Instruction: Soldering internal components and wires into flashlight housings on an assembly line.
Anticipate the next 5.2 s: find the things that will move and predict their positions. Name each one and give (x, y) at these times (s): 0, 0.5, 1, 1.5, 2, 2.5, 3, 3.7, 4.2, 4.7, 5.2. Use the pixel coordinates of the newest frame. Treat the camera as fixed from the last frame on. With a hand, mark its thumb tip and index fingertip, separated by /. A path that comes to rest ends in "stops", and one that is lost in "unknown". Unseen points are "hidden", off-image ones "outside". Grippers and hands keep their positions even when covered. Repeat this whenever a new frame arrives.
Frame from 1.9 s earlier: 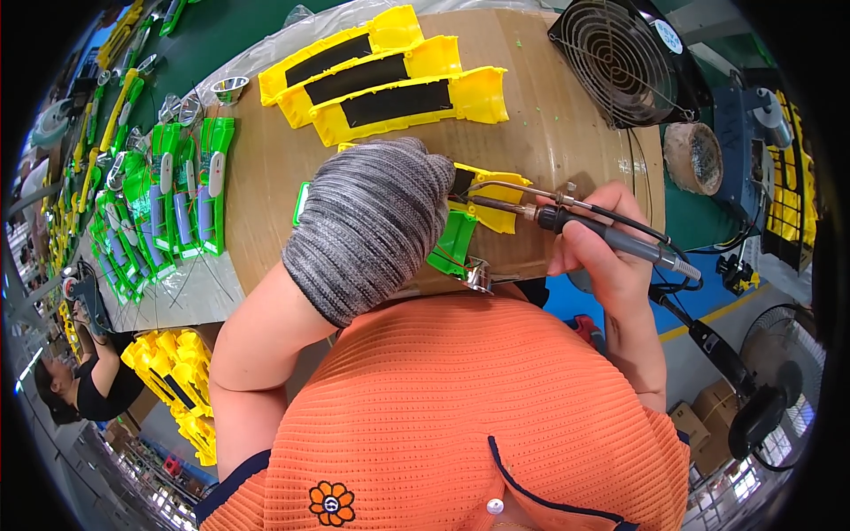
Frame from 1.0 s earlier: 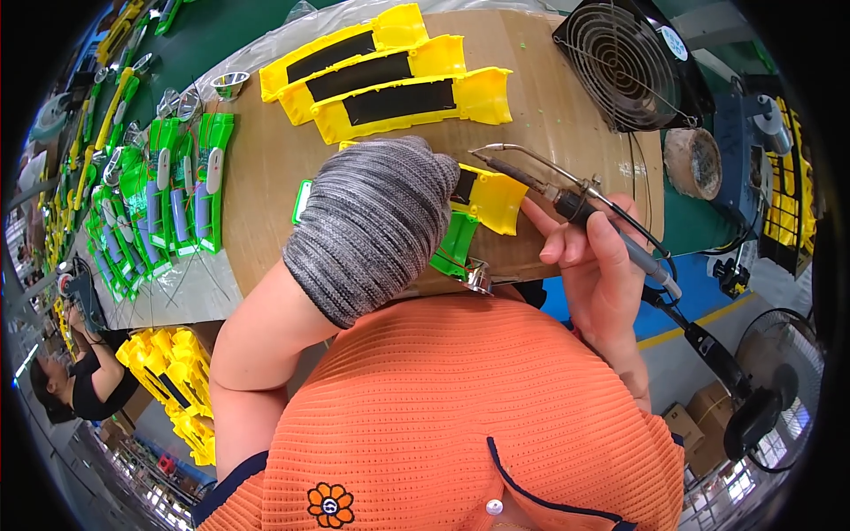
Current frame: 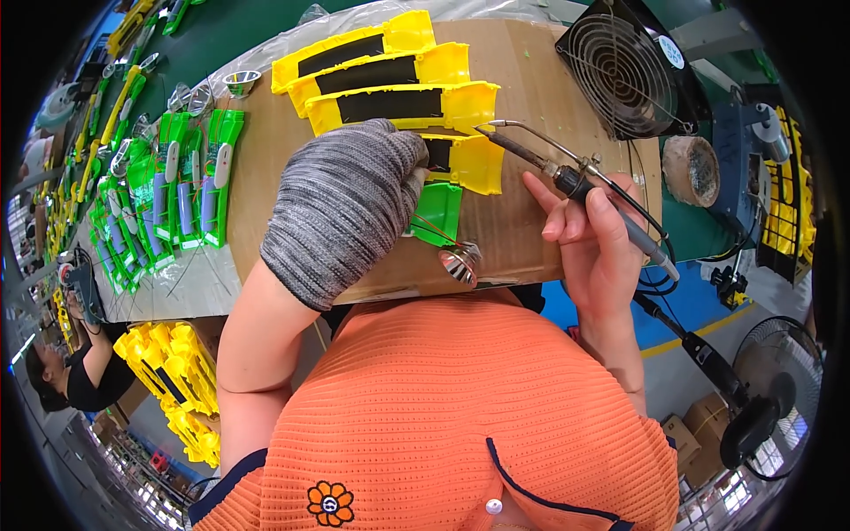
soldering iron: (591, 196) (585, 213) (552, 250) (546, 256) (538, 261) (534, 259) (600, 206) (609, 199) (612, 201) (613, 213) (630, 201)
yellow flashlight shell: (438, 157) (404, 157) (404, 157) (404, 157) (404, 157) (404, 157) (404, 157) (394, 208) outside (215, 9) (215, 9)
green flashlight housing with battery: (425, 212) (425, 212) (385, 209) (405, 210) (403, 210) (401, 210) (392, 210) (396, 240) outside (212, 31) (212, 31)
green flashlight housing with battery: hidden hidden hidden hidden hidden hidden hidden hidden outside outside (313, 57)
left hand: (408, 174)/(409, 160) (297, 260)/(311, 240) (355, 240)/(360, 219) (368, 235)/(380, 216) (374, 233)/(380, 216) (376, 235)/(380, 214) (373, 188)/(369, 159) (354, 250)/(382, 206) (243, 29)/outside outside (246, 121)/(253, 71)
right hand: (597, 193)/(595, 189) (593, 213)/(594, 207) (555, 250)/(565, 236) (534, 257)/(551, 243) (519, 261)/(538, 247) (520, 257)/(538, 245) (606, 203)/(611, 203) (619, 199)/(620, 196) (621, 198)/(619, 206) (624, 208)/(622, 216) (640, 198)/(634, 208)

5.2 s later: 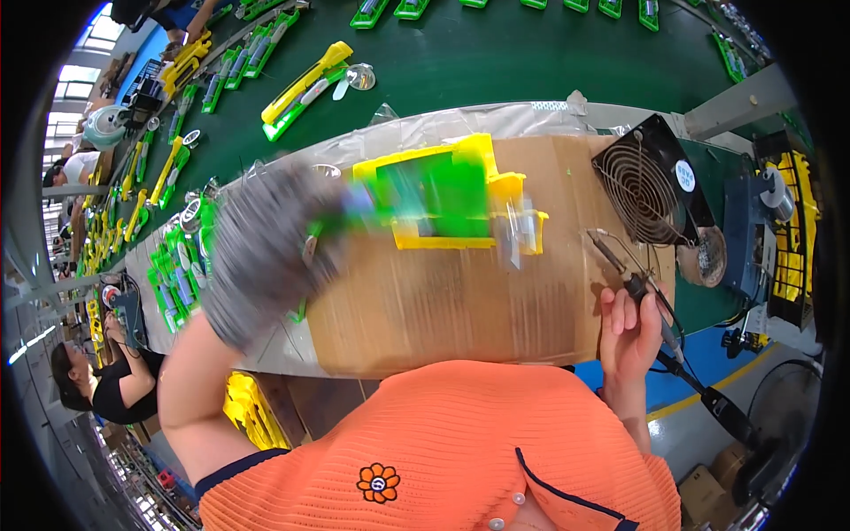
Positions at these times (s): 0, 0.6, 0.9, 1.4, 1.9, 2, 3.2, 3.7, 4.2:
soldering iron: (643, 295) (640, 293) (631, 344) (587, 343) (581, 338) (581, 339) (637, 308) (616, 297) (588, 300)
yellow flashlight shell: (462, 231) (469, 232) (457, 254) (455, 252) (455, 252) (455, 252) (455, 252) (459, 249) (498, 281)
green flashlight housing with battery: (405, 196) (466, 314) (466, 314) (477, 317) (479, 317) (480, 317) (465, 326) stops
left hand: (340, 235)/(350, 197) (439, 261)/(452, 243) (430, 307)/(448, 280) (463, 325)/(463, 320) (458, 325)/(462, 318) (459, 326)/(463, 319) (488, 337)/(501, 326) (454, 300)/(465, 289) (438, 284)/(444, 274)
right hand: (651, 292)/(646, 300) (651, 292)/(646, 295) (644, 348)/(638, 330) (579, 342)/(588, 327) (569, 336)/(581, 326) (568, 338)/(578, 330) (651, 306)/(644, 309) (616, 296)/(619, 289) (583, 294)/(589, 287)

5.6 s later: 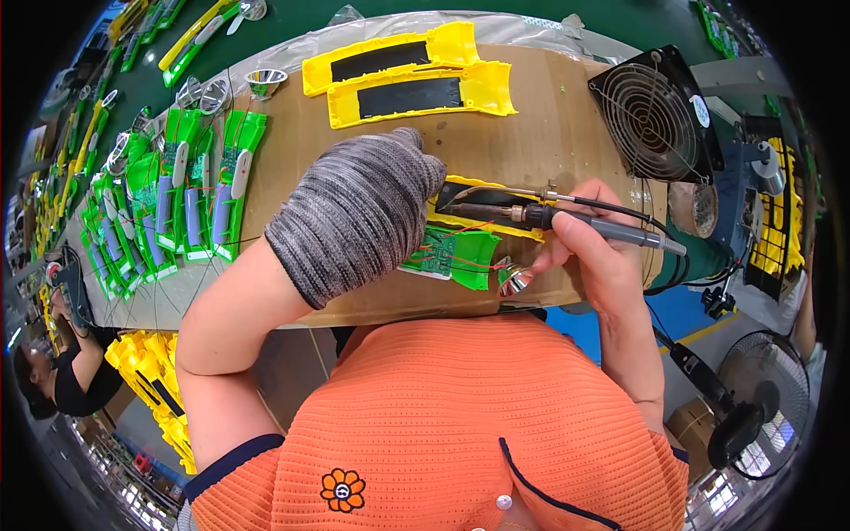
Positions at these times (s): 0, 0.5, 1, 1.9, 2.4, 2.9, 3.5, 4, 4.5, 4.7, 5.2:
soldering iron: (571, 222) (606, 229) (613, 245) (627, 246) (612, 247) (614, 242) (611, 231) (620, 249) (614, 246) (612, 242) (629, 233)
yellow flashlight shell: (481, 206) (488, 205) (492, 205) (488, 200) (492, 204) (496, 203) (500, 204) (504, 206) stops
left hand: (417, 199)/(425, 189) (419, 191)/(422, 186) (440, 223)/(440, 203) (468, 215)/(462, 205) (475, 217)/(467, 206) (482, 210)/(472, 199) (488, 213)/(476, 203) (482, 216)/(470, 209) (480, 211)/(469, 200) (472, 203)/(460, 190) (480, 198)/(463, 189)
right hand: (557, 216)/(565, 211) (606, 224)/(605, 213) (620, 239)/(616, 241) (621, 245)/(632, 233) (591, 248)/(606, 242) (592, 242)/(605, 236) (625, 229)/(620, 232) (604, 248)/(618, 239) (595, 245)/(607, 238) (592, 240)/(605, 233) (630, 232)/(632, 230)

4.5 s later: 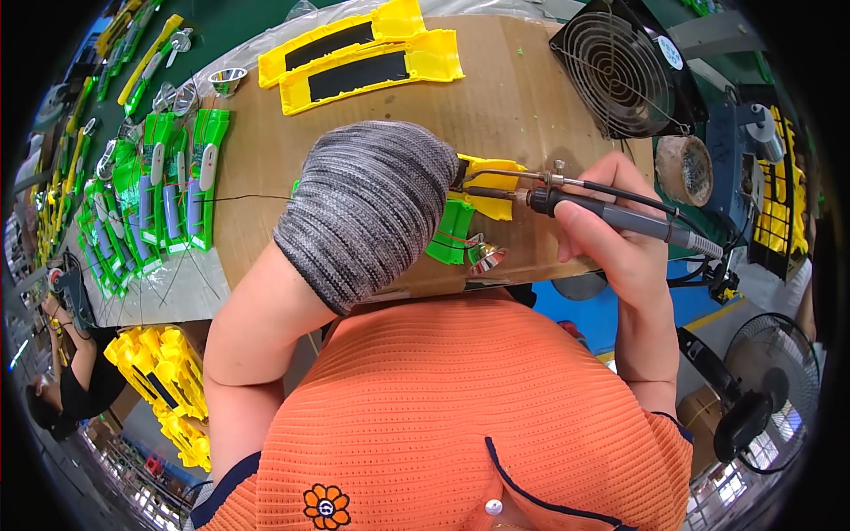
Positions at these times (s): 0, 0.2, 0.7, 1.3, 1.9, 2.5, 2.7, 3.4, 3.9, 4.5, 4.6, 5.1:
soldering iron: (584, 208) (582, 205) (602, 194) (582, 165) (594, 179) (582, 227) (561, 247) (534, 258) (525, 261) (581, 227) (587, 209) (603, 200)
yellow flashlight shell: (467, 177) (468, 175) (467, 177) (448, 162) (439, 152) (404, 149) (404, 149) (404, 149) (404, 149) (404, 149) (404, 149) (409, 198)
green flashlight housing with battery: (446, 230) (446, 230) (446, 230) (446, 230) (446, 230) (446, 230) (380, 209) (404, 209) (404, 210) (404, 213) (405, 214) (412, 235)
left hand: (436, 182)/(425, 173) (429, 175)/(417, 164) (434, 169)/(419, 162) (439, 165)/(418, 159) (419, 164)/(406, 154) (259, 205)/(260, 176) (351, 236)/(356, 210) (366, 225)/(370, 215) (365, 225)/(372, 212) (369, 227)/(373, 211) (380, 229)/(378, 211) (353, 249)/(388, 187)
right hand: (561, 208)/(577, 201) (558, 203)/(574, 196) (603, 192)/(606, 190) (602, 162)/(594, 178) (614, 177)/(611, 187) (600, 221)/(596, 216) (566, 247)/(571, 233) (525, 259)/(544, 248) (513, 263)/(534, 251) (582, 224)/(589, 218) (589, 212)/(593, 207) (615, 199)/(615, 201)

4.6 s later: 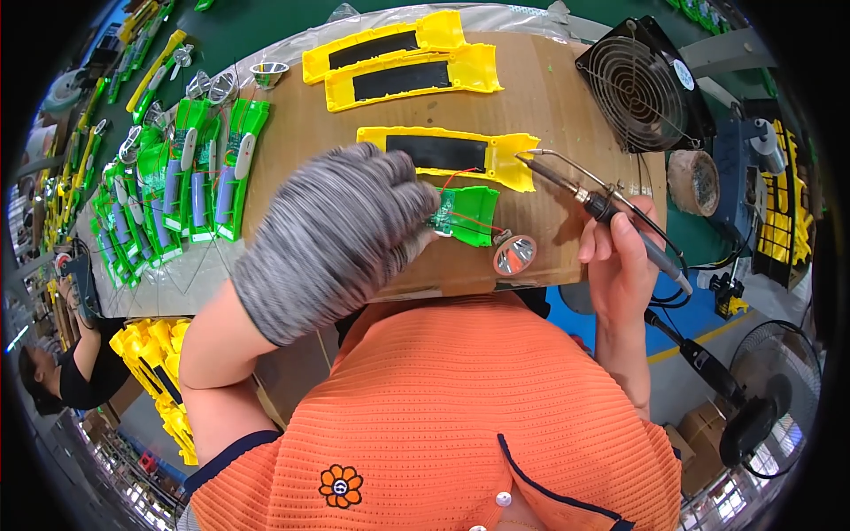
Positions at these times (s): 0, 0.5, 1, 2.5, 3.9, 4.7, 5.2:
soldering iron: (611, 216) (624, 209) (624, 206) (627, 213) (537, 230) (527, 232) (585, 214)
yellow flashlight shell: (445, 153) (448, 199) outside (194, 27) stops
green flashlight housing with battery: (448, 212) (453, 234) outside (195, 44) stops
green flashlight housing with battery: hidden hidden outside outside (403, 205) (409, 208) (409, 209)
left hand: (423, 226)/(421, 208) (389, 246)/(431, 186) (239, 38)/outside (188, 4)/outside (379, 215)/(381, 200) (375, 220)/(384, 200) (374, 225)/(383, 203)
right hand: (613, 219)/(616, 215) (635, 208)/(635, 210) (635, 207)/(630, 210) (641, 213)/(636, 224) (530, 231)/(545, 220) (511, 234)/(528, 224) (592, 212)/(599, 210)

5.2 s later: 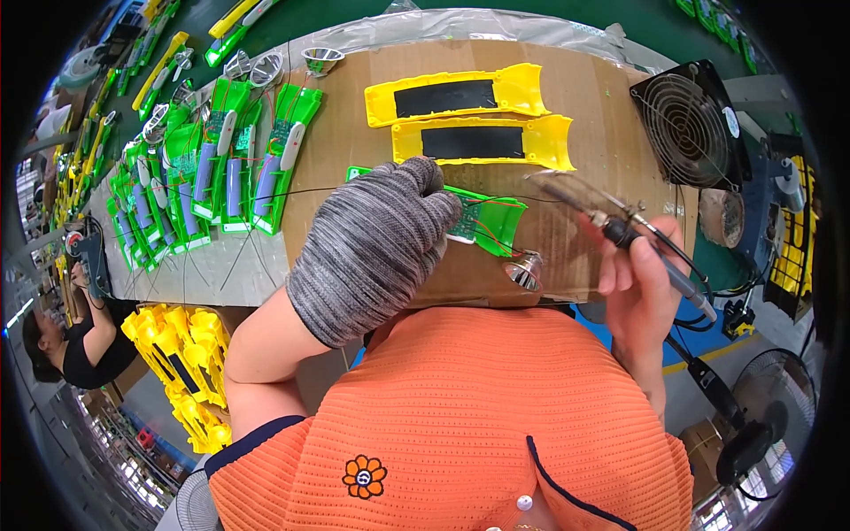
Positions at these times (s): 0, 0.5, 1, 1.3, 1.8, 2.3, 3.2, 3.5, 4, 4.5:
soldering iron: (630, 242) (653, 228) (644, 202) (617, 188) (621, 224) (616, 222) (647, 227) (647, 233) (643, 235) (664, 249)
yellow flashlight shell: (481, 142) (486, 140) (509, 142) (488, 149) (541, 194) (541, 194) (548, 197) (549, 197) (545, 197) (551, 189)
left hand: (430, 232)/(442, 211) (423, 167)/(433, 143) (530, 197)/(553, 181) (419, 162)/(425, 147) (478, 171)/(483, 163) (479, 176)/(484, 165) (478, 176)/(481, 168) (483, 176)/(488, 170) (477, 211)/(492, 196) (533, 202)/(534, 195)
right hand: (637, 241)/(642, 238) (667, 227)/(663, 238) (652, 204)/(652, 195) (622, 185)/(627, 177) (620, 215)/(625, 212) (606, 214)/(616, 212) (650, 222)/(652, 218) (651, 225)/(652, 228) (648, 232)/(648, 229) (672, 245)/(674, 242)

